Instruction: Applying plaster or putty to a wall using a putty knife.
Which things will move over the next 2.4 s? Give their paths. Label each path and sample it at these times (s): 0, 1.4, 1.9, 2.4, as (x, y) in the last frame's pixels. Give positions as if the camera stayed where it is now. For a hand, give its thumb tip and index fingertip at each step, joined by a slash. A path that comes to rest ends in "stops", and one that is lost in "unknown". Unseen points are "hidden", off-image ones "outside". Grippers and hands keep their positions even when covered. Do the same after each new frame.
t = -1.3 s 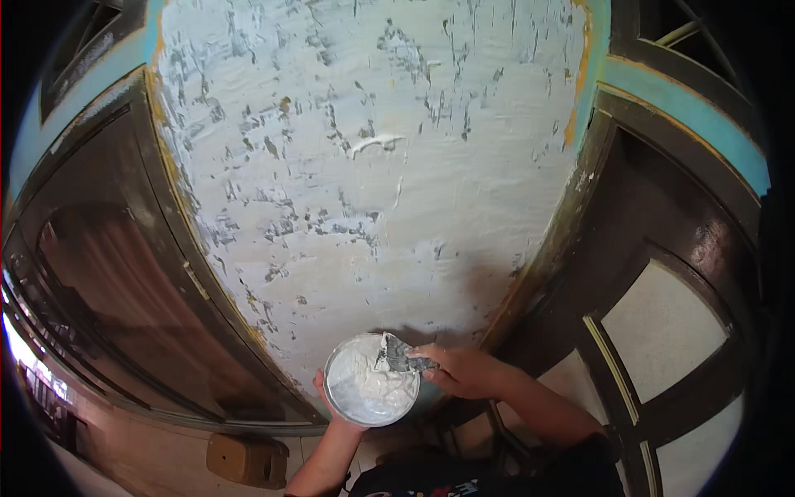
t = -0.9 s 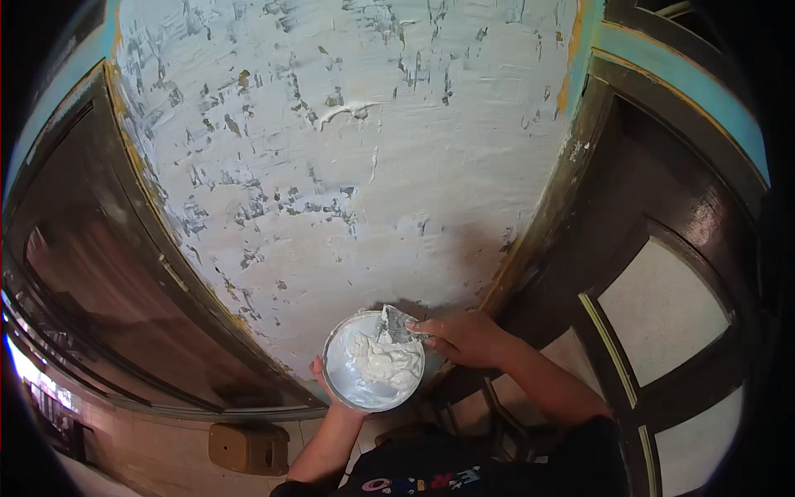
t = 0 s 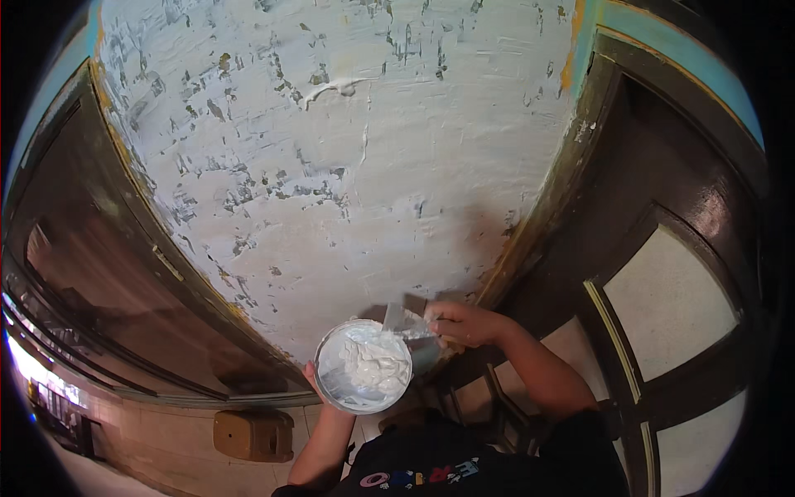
round tub of white putty: (363, 367) (360, 383) stops
putty knife with yellow handle: (422, 327) (348, 150) (346, 149) (350, 163)
left hand: (304, 363)/(353, 327) (310, 374)/(353, 349) stops
right hand: (431, 327)/(429, 331) (346, 151)/(321, 141) (344, 150)/(321, 147) (346, 162)/(327, 163)

